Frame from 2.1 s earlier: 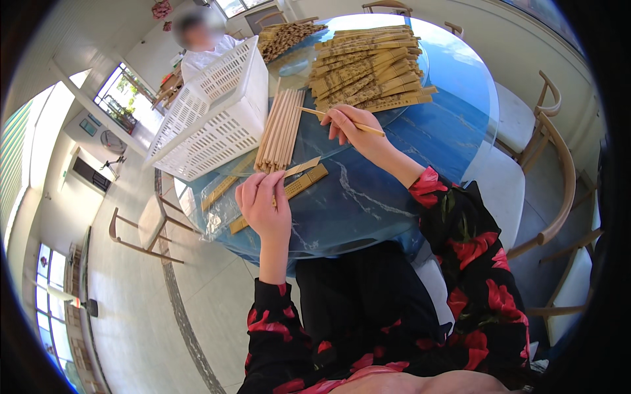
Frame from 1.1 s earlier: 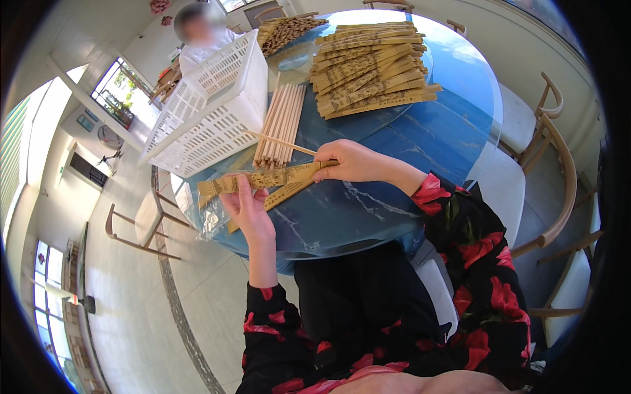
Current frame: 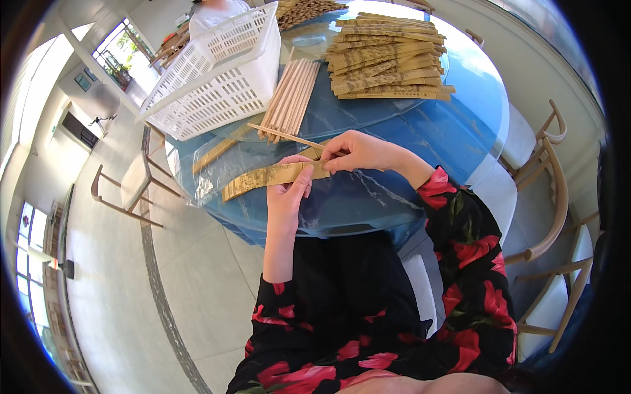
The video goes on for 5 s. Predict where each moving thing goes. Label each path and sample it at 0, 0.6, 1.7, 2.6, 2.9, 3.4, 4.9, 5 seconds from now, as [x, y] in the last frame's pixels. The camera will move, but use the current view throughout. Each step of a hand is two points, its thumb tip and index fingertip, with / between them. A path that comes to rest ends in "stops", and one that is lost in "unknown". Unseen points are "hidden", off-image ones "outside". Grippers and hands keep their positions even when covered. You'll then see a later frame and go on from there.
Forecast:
printed tan paper chopstick sleeve: [271, 174] [269, 183] [270, 182] [241, 191] [236, 195] [250, 186] [238, 182] [234, 186]
light wooden chopstick: [312, 144] [315, 146] [319, 152] [326, 127] [321, 129] [341, 128] [273, 173] [259, 175]
left hand: [308, 165]/[306, 162] [312, 170]/[309, 160] [319, 177]/[313, 163] [269, 168]/[260, 159] [263, 170]/[254, 162] [274, 167]/[265, 158] [294, 168]/[284, 151] [279, 169]/[275, 154]
right hand: [325, 168]/[325, 172] [322, 171]/[327, 172] [321, 176]/[321, 174] [344, 121]/[341, 119] [339, 123]/[338, 122] [346, 125]/[344, 124] [311, 167]/[303, 156] [319, 156]/[316, 152]

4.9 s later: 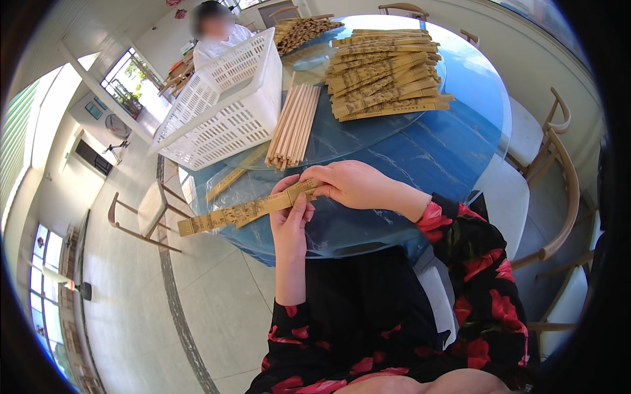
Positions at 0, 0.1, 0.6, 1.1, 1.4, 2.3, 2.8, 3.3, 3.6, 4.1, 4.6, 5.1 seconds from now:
printed tan paper chopstick sleeve: [248, 210] [245, 214] [243, 215] [252, 210] [258, 206] [257, 205] [254, 208] [251, 212] [251, 213] [250, 215] [249, 217] [243, 222]
light wooden chopstick: [281, 199] [268, 202] [277, 198] [270, 204] [269, 202] [262, 203] hidden hidden hidden hidden hidden hidden
light wooden chopstick: hidden hidden hidden hidden hidden hidden [295, 146] [335, 108] [362, 96] [348, 130] [346, 134] [328, 151]
left hand: [301, 194]/[291, 177] [287, 195]/[282, 181] [282, 193]/[284, 188] [285, 196]/[290, 186] [300, 196]/[304, 184] [303, 192]/[306, 184] [293, 188]/[297, 180] [288, 192]/[294, 182] [284, 193]/[289, 184] [278, 194]/[283, 184] [276, 195]/[281, 185] [273, 196]/[274, 187]
right hand: [317, 191]/[309, 181] [324, 180]/[321, 176] [335, 172]/[333, 169] [324, 183]/[315, 181] [321, 191]/[315, 191] [325, 186]/[331, 187] [308, 163]/[298, 158] [333, 111]/[333, 103] [419, 60]/[416, 60] [395, 73]/[392, 76] [390, 76]/[387, 79] [372, 98]/[365, 102]

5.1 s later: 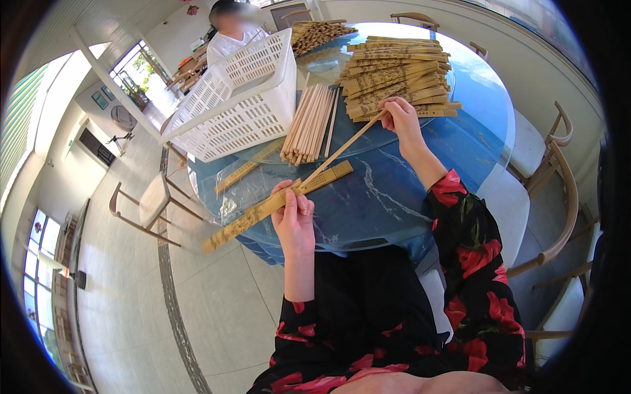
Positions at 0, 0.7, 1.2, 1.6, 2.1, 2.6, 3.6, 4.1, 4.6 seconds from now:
printed tan paper chopstick sleeve: [255, 214] [253, 216] [250, 202] [265, 178] [283, 194] [278, 199] [330, 150] [327, 162] [330, 160]
light wooden chopstick: [342, 150] [340, 156] [286, 196] [284, 182] [314, 173] [301, 184] [354, 136] hidden hidden
left hand: [287, 190]/[289, 181] [293, 200]/[285, 181] [306, 199]/[301, 180] [283, 191]/[294, 181] [271, 192]/[283, 186] [276, 194]/[279, 192] [254, 205]/[252, 190] [262, 200]/[273, 186] [255, 205]/[264, 192]
right hand: [387, 102]/[380, 105] [382, 114]/[375, 119] [338, 185]/[341, 202] [333, 187]/[342, 203] [361, 126]/[357, 142] [350, 138]/[338, 151] [414, 92]/[406, 108] [386, 103]/[368, 114] [382, 108]/[350, 114]

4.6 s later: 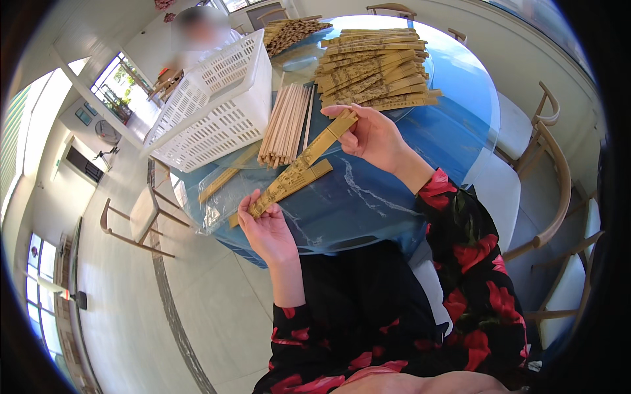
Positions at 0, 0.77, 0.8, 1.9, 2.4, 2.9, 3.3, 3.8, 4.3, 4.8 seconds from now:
printed tan paper chopstick sleeve: [304, 162] [301, 166] [301, 166] [351, 66] stops
printed tan paper chopstick sleeve: [291, 186] [291, 186] [291, 186] [291, 186] [291, 186] [284, 193] [287, 185] [262, 186] [264, 191] [280, 196]
left hand: [236, 213]/[244, 199] [239, 208]/[246, 199] [241, 207]/[246, 198] [269, 200]/[266, 190] [291, 195]/[288, 187] [290, 193]/[287, 182] [283, 192]/[282, 185] [254, 196]/[248, 188] [246, 199]/[243, 183] [305, 194]/[303, 176]
right hand: [354, 103]/[322, 112] [346, 111]/[330, 126] [347, 109]/[329, 123] [371, 79]/[367, 74] [320, 161]/[305, 151] [329, 137]/[322, 135] [327, 143]/[321, 143] [312, 170]/[299, 156] [309, 198]/[296, 186] [312, 201]/[315, 205]

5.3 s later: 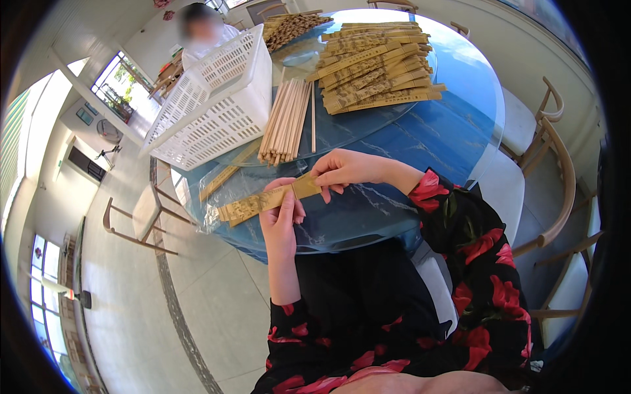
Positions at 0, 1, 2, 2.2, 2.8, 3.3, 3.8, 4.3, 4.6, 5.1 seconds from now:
printed tan paper chopstick sleeve: [270, 199] [273, 208] [272, 209] [271, 209] [267, 209] [263, 210] [255, 210] [254, 210] [242, 217] [239, 214]
light wooden chopstick: [314, 116] [314, 116] [314, 116] [314, 116] [320, 118] [351, 97] [337, 129] [331, 138] [309, 156] [306, 155]
left hand: [287, 191]/[290, 182] [317, 203]/[310, 185] [314, 200]/[308, 186] [314, 200]/[308, 186] [312, 200]/[305, 186] [301, 199]/[293, 185] [280, 195]/[271, 181] [279, 195]/[270, 181] [270, 196]/[255, 182] [251, 201]/[259, 177]
right hand: [315, 183]/[313, 192] [318, 194]/[318, 199] [318, 190]/[317, 190] [323, 164]/[319, 162] [331, 153]/[327, 149] [390, 71]/[389, 73] [384, 73]/[381, 83] [373, 82]/[371, 92] [353, 105]/[351, 111] [350, 103]/[349, 111]

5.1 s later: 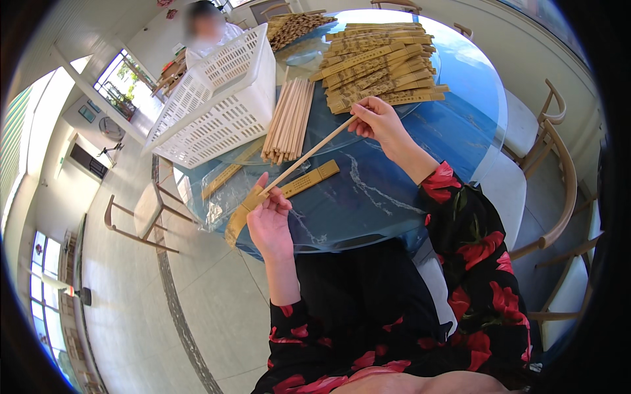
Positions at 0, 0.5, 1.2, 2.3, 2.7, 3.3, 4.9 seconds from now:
printed tan paper chopstick sleeve: [242, 212] [249, 213] [264, 219] [253, 222] [244, 237] [254, 209] hidden
light wooden chopstick: [310, 154] [309, 157] [322, 150] [307, 173] [278, 209] [268, 203] hidden
left hand: [254, 200]/[262, 176] [261, 198]/[277, 175] [277, 205]/[298, 219] [276, 204]/[294, 225] [295, 204]/[311, 219] [271, 198]/[273, 181] unknown
right hand: [354, 103]/[352, 111] [350, 109]/[348, 118] [359, 96]/[354, 105] [343, 128]/[350, 146] [326, 171]/[335, 179] [319, 162]/[327, 176] [305, 154]/[296, 150]

